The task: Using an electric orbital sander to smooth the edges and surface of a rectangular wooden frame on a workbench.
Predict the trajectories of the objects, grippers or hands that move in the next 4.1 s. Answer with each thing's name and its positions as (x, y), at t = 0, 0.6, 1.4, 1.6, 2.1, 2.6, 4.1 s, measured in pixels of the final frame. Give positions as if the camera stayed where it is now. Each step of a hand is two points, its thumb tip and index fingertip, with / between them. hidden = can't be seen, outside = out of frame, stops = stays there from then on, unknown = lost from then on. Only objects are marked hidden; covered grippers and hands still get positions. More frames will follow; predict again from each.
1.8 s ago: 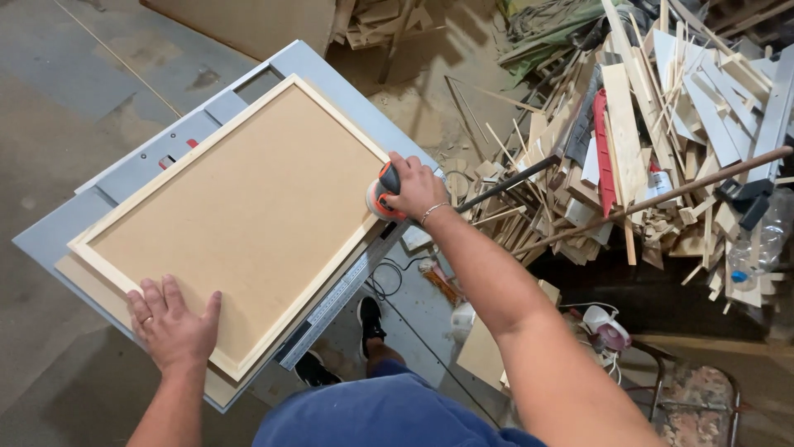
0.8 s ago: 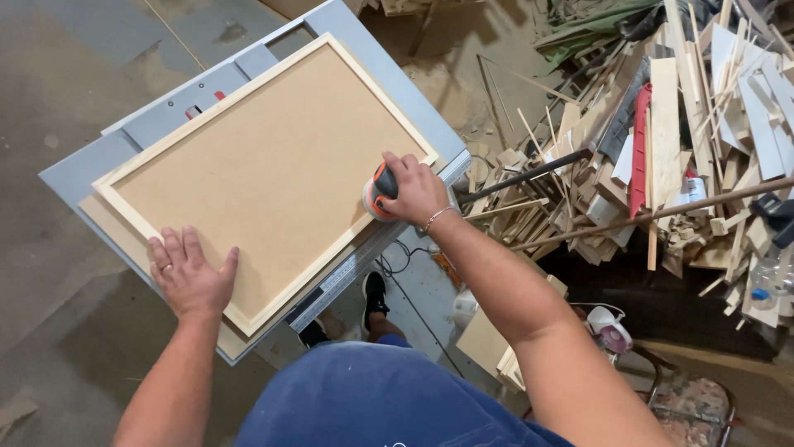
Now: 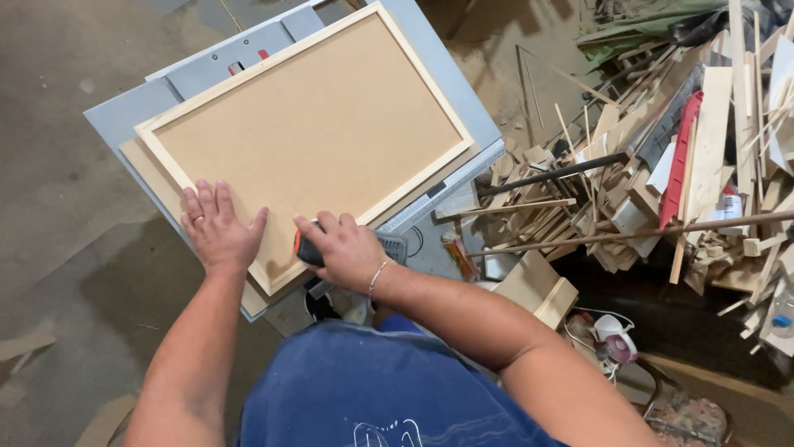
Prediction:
orange and black orbital sander: (313, 246) (288, 268) (387, 186) (411, 169) (455, 143) (481, 129) (405, 12)
left hand: (268, 212)/(222, 186) (266, 212)/(221, 186) (271, 209)/(225, 184) (268, 202)/(221, 178) (266, 198)/(217, 173) (319, 190)/(280, 170) (375, 185)/(327, 162)
right hand: (314, 267)/(299, 220) (299, 292)/(268, 243) (388, 202)/(392, 153) (409, 182)/(417, 133) (455, 154)/(464, 106) (479, 138)/(487, 91) (407, 11)/outside

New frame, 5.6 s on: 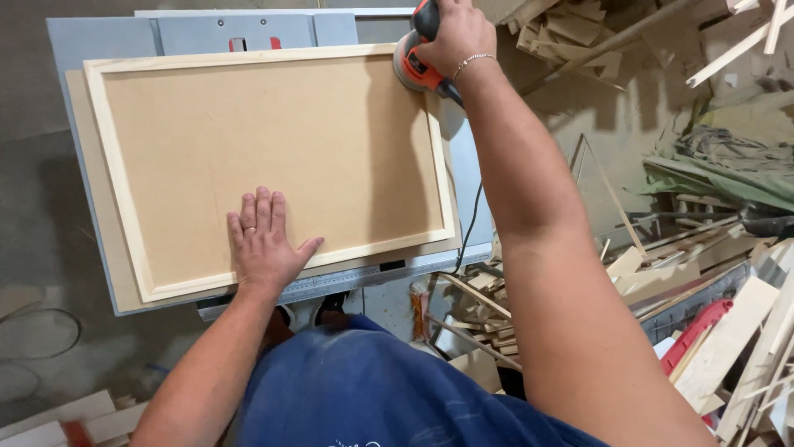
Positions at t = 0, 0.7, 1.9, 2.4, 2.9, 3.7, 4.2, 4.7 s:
orange and black orbital sander: (419, 53) (438, 142) (404, 248) (340, 265) (410, 252) (452, 183) (442, 172) (445, 237)
right hand: (429, 50)/(437, 16) (445, 150)/(449, 94) (405, 268)/(414, 215) (338, 289)/(339, 237) (409, 270)/(424, 221) (455, 195)/(469, 141) (448, 182)/(452, 129) (450, 256)/(460, 204)

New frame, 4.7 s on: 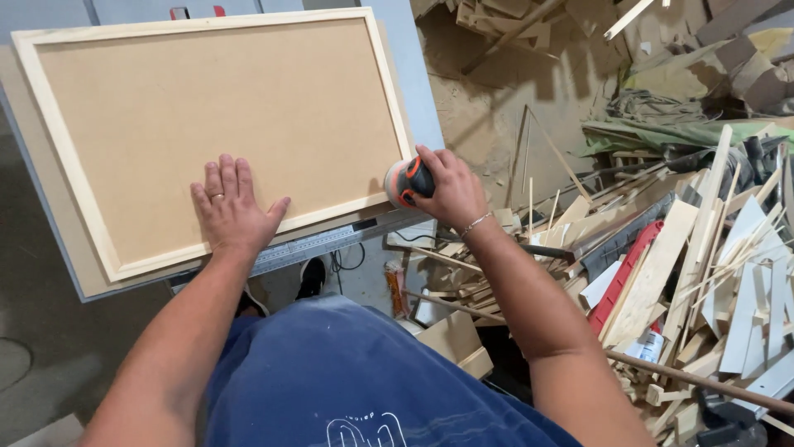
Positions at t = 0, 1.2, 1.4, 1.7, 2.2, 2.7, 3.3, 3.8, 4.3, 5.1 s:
orange and black orbital sander: (408, 181) (244, 235) (198, 245) (130, 265) (64, 287) (149, 256) (275, 218) (364, 202) (375, 207) (270, 240)
left hand: (286, 203)/(241, 166) (113, 192)/(78, 148) (113, 192)/(77, 147) (112, 190)/(77, 146) (104, 192)/(70, 146) (103, 190)/(72, 146) (104, 190)/(73, 148) (107, 190)/(76, 149) (99, 190)/(68, 146) (96, 190)/(64, 146)
right hand: (415, 200)/(418, 148) (256, 256)/(252, 195) (212, 270)/(202, 207) (150, 292)/(121, 228) (83, 319)/(45, 253) (158, 280)/(153, 217) (281, 233)/(301, 179) (362, 206)/(396, 162) (376, 209)/(403, 165) (276, 254)/(289, 198)

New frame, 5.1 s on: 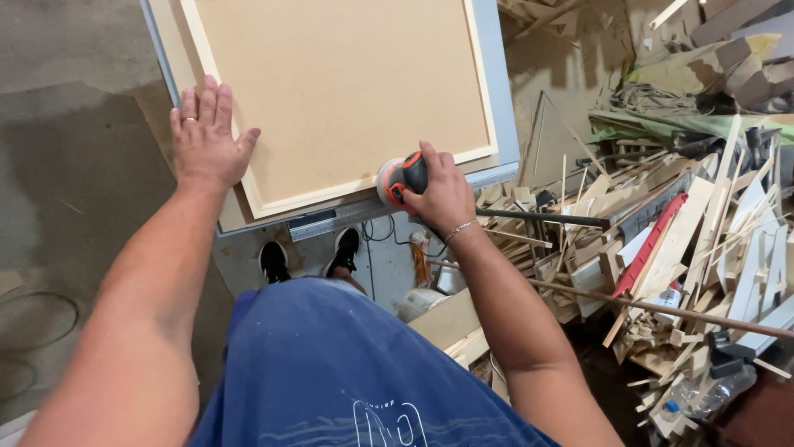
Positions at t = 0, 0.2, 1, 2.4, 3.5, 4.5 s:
orange and black orbital sander: (402, 181) (378, 183) (267, 205) (309, 185) (426, 156) (454, 147)
left hand: (254, 126)/(223, 84) (255, 127)/(223, 84) (220, 103)/(218, 79) (260, 127)/(213, 84) (300, 158)/(253, 116) (301, 151)/(252, 109)
right hand: (407, 194)/(422, 144) (381, 197)/(394, 144) (271, 227)/(255, 174) (312, 206)/(319, 146) (423, 168)/(449, 123) (450, 157)/(477, 116)

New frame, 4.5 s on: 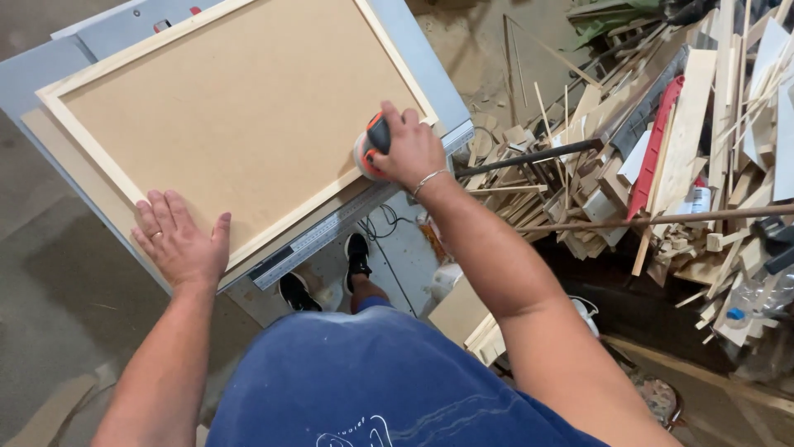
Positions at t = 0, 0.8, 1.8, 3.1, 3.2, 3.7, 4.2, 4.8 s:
orange and black orbital sander: (375, 147) (365, 155) (309, 195) (434, 110) (433, 105) (405, 52) outside outside
left hand: (225, 213)/(165, 192) (229, 220)/(172, 197) (228, 218)/(172, 196) (318, 183)/(269, 155) (320, 183)/(270, 155) stops
right hand: (375, 159)/(385, 106) (365, 165)/(375, 111) (310, 211)/(310, 157) (435, 121)/(447, 68) (435, 115)/(447, 62) (408, 64)/(409, 6) outside outside

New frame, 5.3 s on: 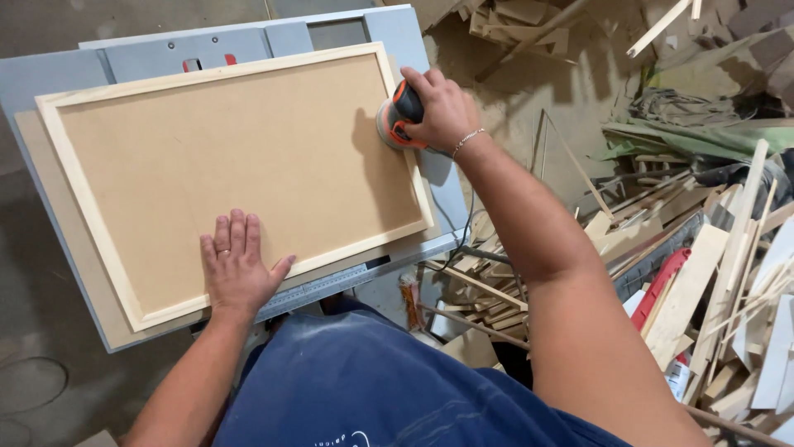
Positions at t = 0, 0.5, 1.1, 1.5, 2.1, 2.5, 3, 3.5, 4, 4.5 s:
orange and black orbital sander: (401, 118) (422, 187) (392, 244) (340, 259) (206, 313) (180, 321) (296, 275) (337, 261) (366, 243) (441, 210)
rectangular wooden frame with backing panel: (237, 180) (237, 180) (237, 180) (237, 180) (237, 180) (237, 180) (237, 180) (237, 180) (245, 178) (213, 193)
left hand: (291, 256)/(250, 214) (292, 259)/(252, 218) (265, 254)/(242, 224) (160, 256)/(126, 225) (155, 252)/(124, 222) (146, 251)/(119, 222) (139, 257)/(112, 233) (162, 261)/(133, 237) (257, 289)/(252, 279) (219, 300)/(214, 298)
right hand: (408, 127)/(405, 71) (429, 204)/(432, 151) (400, 261)/(407, 207) (349, 278)/(350, 225) (214, 334)/(188, 284) (197, 342)/(151, 303) (299, 291)/(286, 250) (330, 269)/(332, 244) (367, 254)/(373, 214) (445, 214)/(470, 176)

